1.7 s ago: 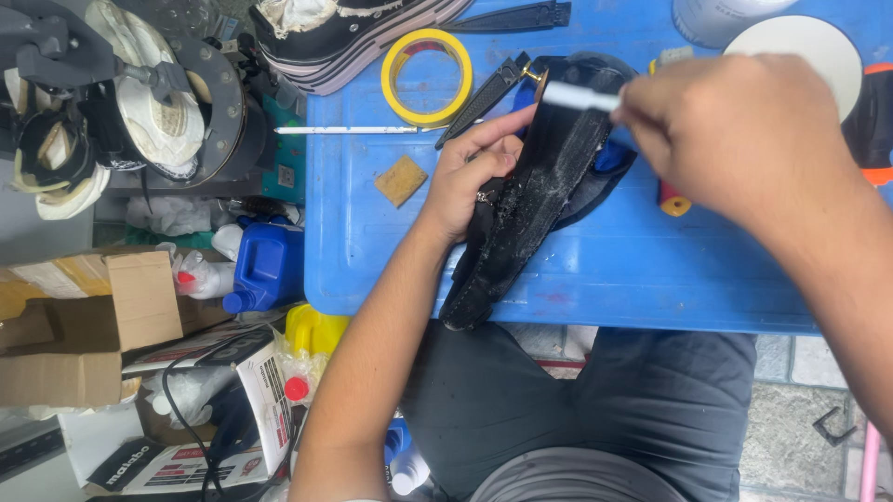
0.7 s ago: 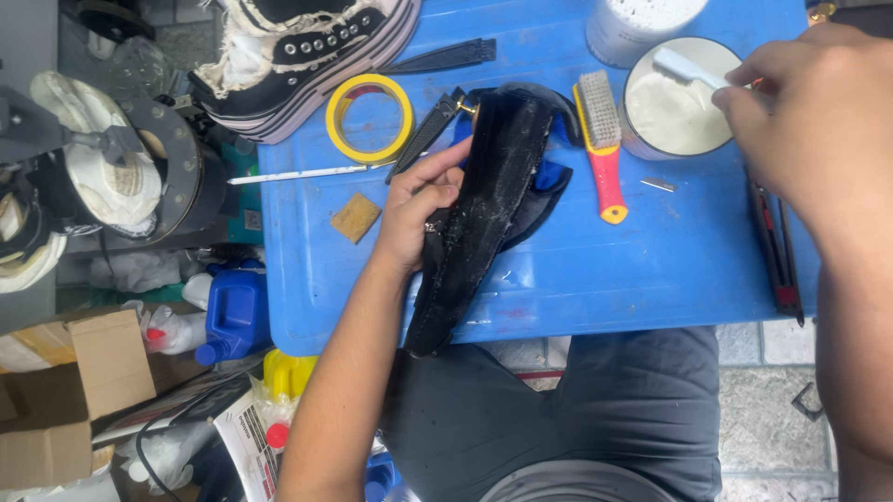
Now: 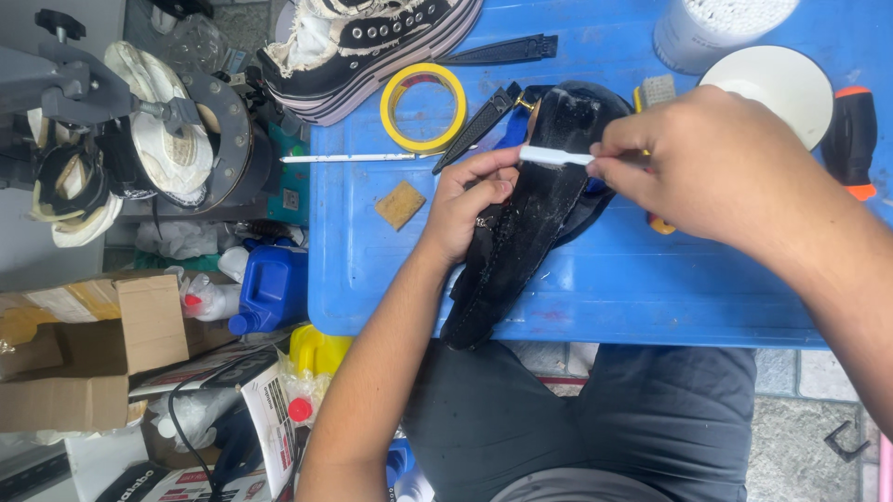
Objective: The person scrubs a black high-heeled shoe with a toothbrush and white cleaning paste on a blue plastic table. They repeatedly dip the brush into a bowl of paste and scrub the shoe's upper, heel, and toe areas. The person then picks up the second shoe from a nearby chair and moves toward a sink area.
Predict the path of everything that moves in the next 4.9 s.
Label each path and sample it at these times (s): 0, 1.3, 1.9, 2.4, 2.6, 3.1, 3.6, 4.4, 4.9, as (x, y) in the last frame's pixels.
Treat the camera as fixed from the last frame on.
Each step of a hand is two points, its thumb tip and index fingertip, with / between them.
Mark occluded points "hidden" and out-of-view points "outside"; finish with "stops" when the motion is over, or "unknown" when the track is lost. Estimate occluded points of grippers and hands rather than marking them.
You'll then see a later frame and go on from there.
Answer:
black loafer with wooden shoe tree: (527, 212) (533, 212) (537, 206) (519, 223) (482, 239) (505, 226) (483, 226) (474, 219) (476, 219)
white toothbrush: (579, 159) (564, 268) (537, 320) (803, 141) (770, 133) (663, 204) (596, 188) (610, 246) (604, 259)
left hand: (506, 186)/(523, 151) (501, 172)/(528, 164) (507, 173)/(531, 161) (532, 244)/(558, 207) (527, 255)/(551, 226) (574, 204)/(559, 174) (561, 221)/(555, 205) (556, 216)/(546, 204) (556, 216)/(546, 204)
right hand: (606, 165)/(614, 152) (597, 274)/(612, 266) (574, 336)/(565, 314) (824, 173)/(827, 153) (801, 147)/(800, 134) (687, 240)/(686, 210) (608, 224)/(600, 202) (618, 277)/(609, 261) (611, 295)/(598, 280)

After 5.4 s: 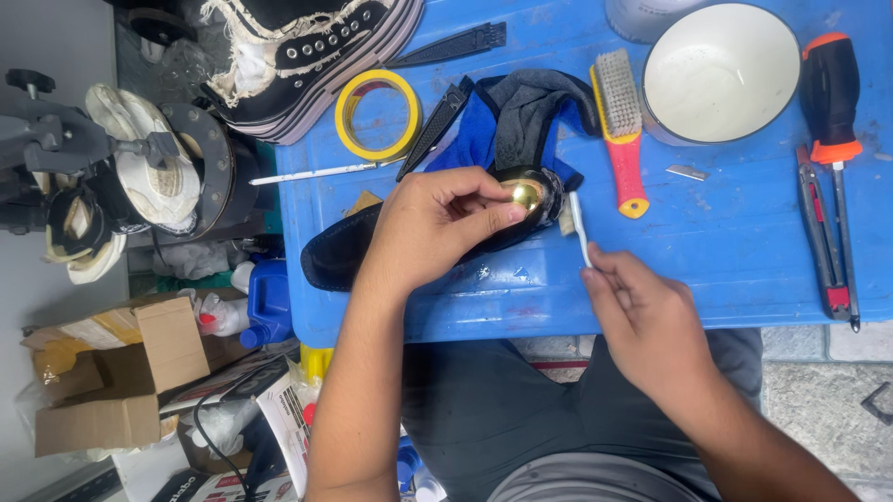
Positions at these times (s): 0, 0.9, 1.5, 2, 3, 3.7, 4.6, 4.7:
black loafer with wooden shoe tree: (435, 230) (433, 233) (452, 230) (451, 259) (466, 214) (486, 217) (458, 228) (456, 211)
white toothbrush: (583, 243) (578, 218) (761, 102) (724, 90) (531, 241) (600, 309) (709, 89) (635, 153)
left hand: (520, 214)/(513, 202) (522, 216)/(512, 203) (475, 268)/(435, 247) (541, 200)/(453, 211) (434, 174)/(407, 210) (484, 154)/(432, 200) (452, 172)/(426, 152) (450, 162)/(428, 147)
right hand: (586, 278)/(586, 256) (580, 247)/(580, 235) (775, 144)/(783, 124) (749, 101)/(759, 80) (559, 277)/(549, 270) (628, 332)/(625, 319) (734, 127)/(729, 90) (668, 194)/(661, 159)

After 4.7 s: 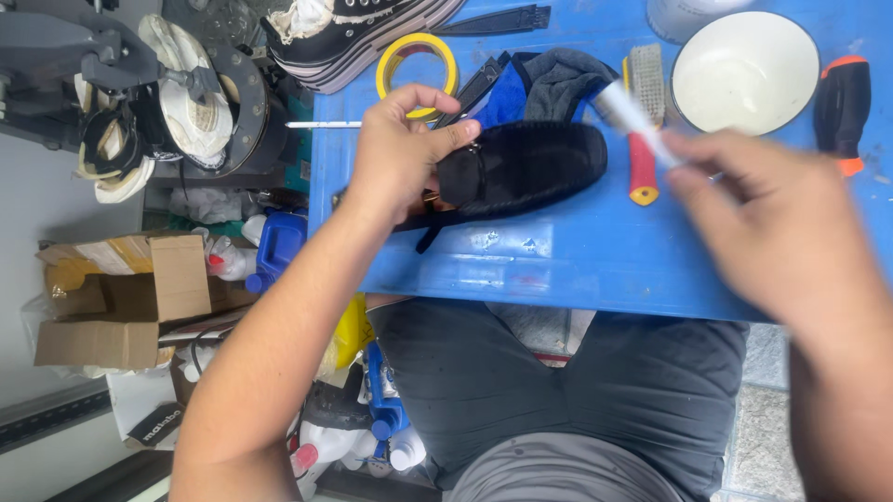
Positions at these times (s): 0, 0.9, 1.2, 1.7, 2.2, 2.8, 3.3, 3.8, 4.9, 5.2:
black loafer with wooden shoe tree: (474, 176) (494, 177) (493, 179) (495, 182) (499, 177) (499, 179) (501, 180) (504, 173) (504, 164) (497, 162)
white toothbrush: (653, 139) (581, 195) (553, 198) (579, 177) (765, 98) (524, 211) (520, 229) (562, 241) (573, 174) (565, 189)
left hand: (477, 126)/(458, 110) (461, 249)/(435, 168) (466, 247)/(435, 166) (470, 253)/(439, 171) (472, 250)/(445, 162) (471, 251)/(446, 163) (471, 255)/(449, 166) (473, 254)/(450, 161) (465, 237)/(449, 151) (464, 237)/(445, 152)
right hand: (678, 182)/(677, 148) (594, 215)/(596, 196) (570, 219)/(571, 197) (603, 204)/(590, 176) (764, 114)/(776, 100) (550, 245)/(537, 215) (543, 260)/(533, 228) (591, 276)/(590, 248) (563, 210)/(564, 199) (563, 227)/(566, 216)

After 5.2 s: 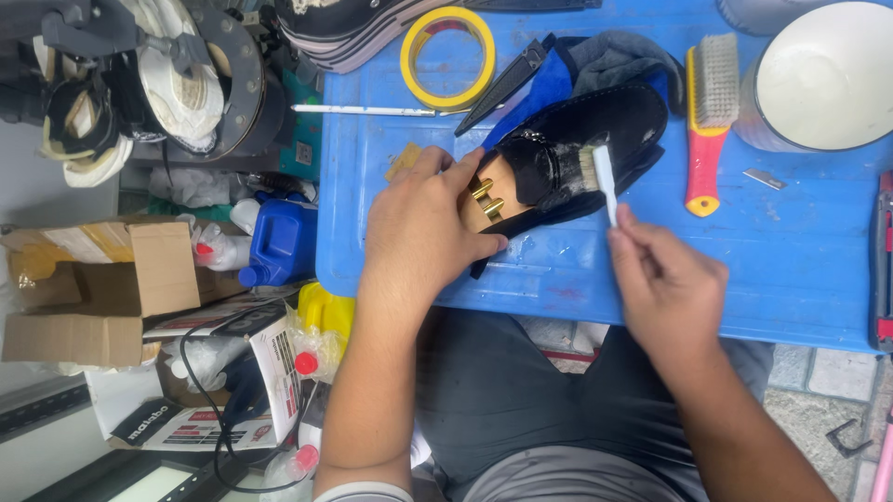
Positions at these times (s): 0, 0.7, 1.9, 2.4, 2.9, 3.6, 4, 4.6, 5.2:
black loafer with wooden shoe tree: (537, 167) (539, 163) (538, 164) (539, 164) (538, 168) (535, 170) (546, 179) (548, 183) (550, 189)
white toothbrush: (610, 198) (763, 158) (576, 216) (554, 183) (648, 165) (605, 196) (613, 177) (597, 172) (825, 108)
left hand: (497, 250)/(478, 154) (497, 248)/(477, 153) (497, 253)/(479, 147) (495, 255)/(479, 150) (494, 257)/(475, 152) (499, 255)/(477, 153) (509, 257)/(484, 157) (507, 264)/(485, 165) (507, 270)/(490, 171)
right hand: (606, 240)/(609, 228) (786, 214)/(781, 190) (589, 238)/(593, 213) (564, 217)/(566, 191) (650, 195)/(658, 179) (627, 231)/(631, 206) (638, 204)/(640, 181) (632, 195)/(632, 175) (836, 134)/(828, 124)

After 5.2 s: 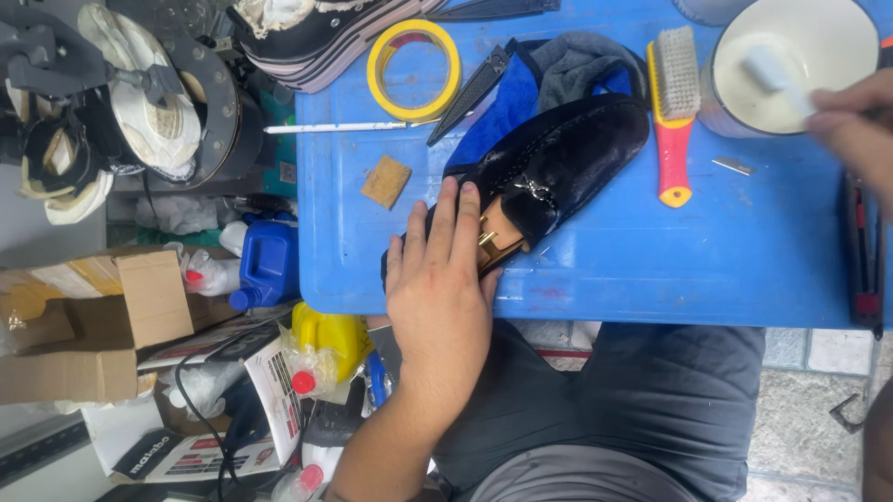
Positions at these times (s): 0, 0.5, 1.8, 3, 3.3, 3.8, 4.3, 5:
black loafer with wooden shoe tree: (527, 195) (530, 194) (531, 195) (517, 173) stops
white toothbrush: (795, 95) (712, 135) (559, 196) (811, 101) (777, 96) (644, 148) (595, 213) (569, 231)
left hand: (492, 278)/(465, 182) (493, 278)/(472, 186) (492, 274)/(467, 184) (488, 261)/(456, 161) stops
right hand: (807, 120)/(800, 110) (741, 175)/(727, 151) (593, 234)/(589, 205) (818, 131)/(830, 103) (809, 105)/(817, 76) (646, 180)/(649, 152) (614, 236)/(613, 205) (589, 260)/(590, 228)

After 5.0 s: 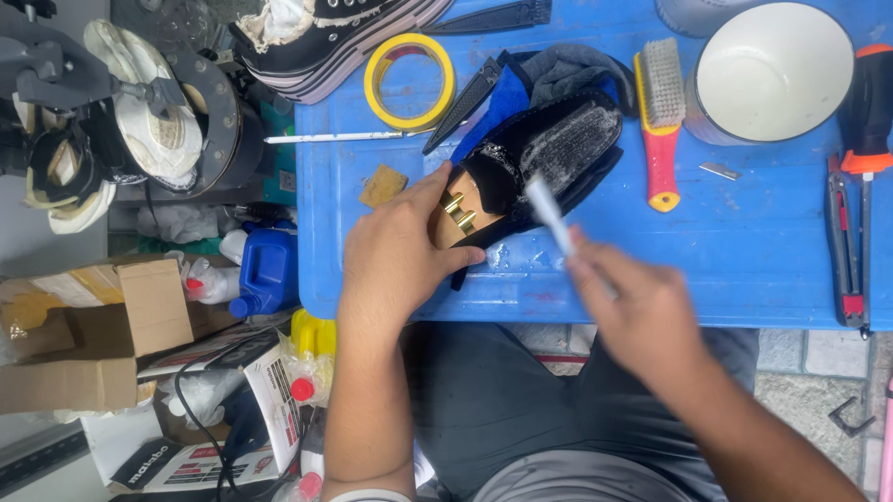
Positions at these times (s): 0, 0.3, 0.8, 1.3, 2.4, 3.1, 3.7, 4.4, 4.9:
black loafer with wooden shoe tree: (505, 179) (502, 176) (504, 176) (521, 193) (520, 193) (523, 203) (534, 175) (526, 196) (529, 186)
white toothbrush: (560, 233) (522, 206) (618, 164) (563, 222) (638, 180) (729, 129) (618, 185) (650, 150) (623, 175)
left hand: (479, 263)/(446, 166) (483, 260)/(439, 161) (479, 265)/(443, 164) (489, 278)/(460, 183) (492, 273)/(460, 181) (495, 282)/(464, 188) (505, 262)/(467, 167) (497, 266)/(463, 169) (499, 271)/(460, 171)
right hand: (579, 261)/(580, 230) (537, 237)/(539, 203) (624, 192)/(634, 164) (600, 252)/(571, 226) (665, 224)/(667, 194) (754, 173)/(765, 142) (641, 212)/(634, 177) (657, 180)/(655, 148) (639, 205)/(636, 167)

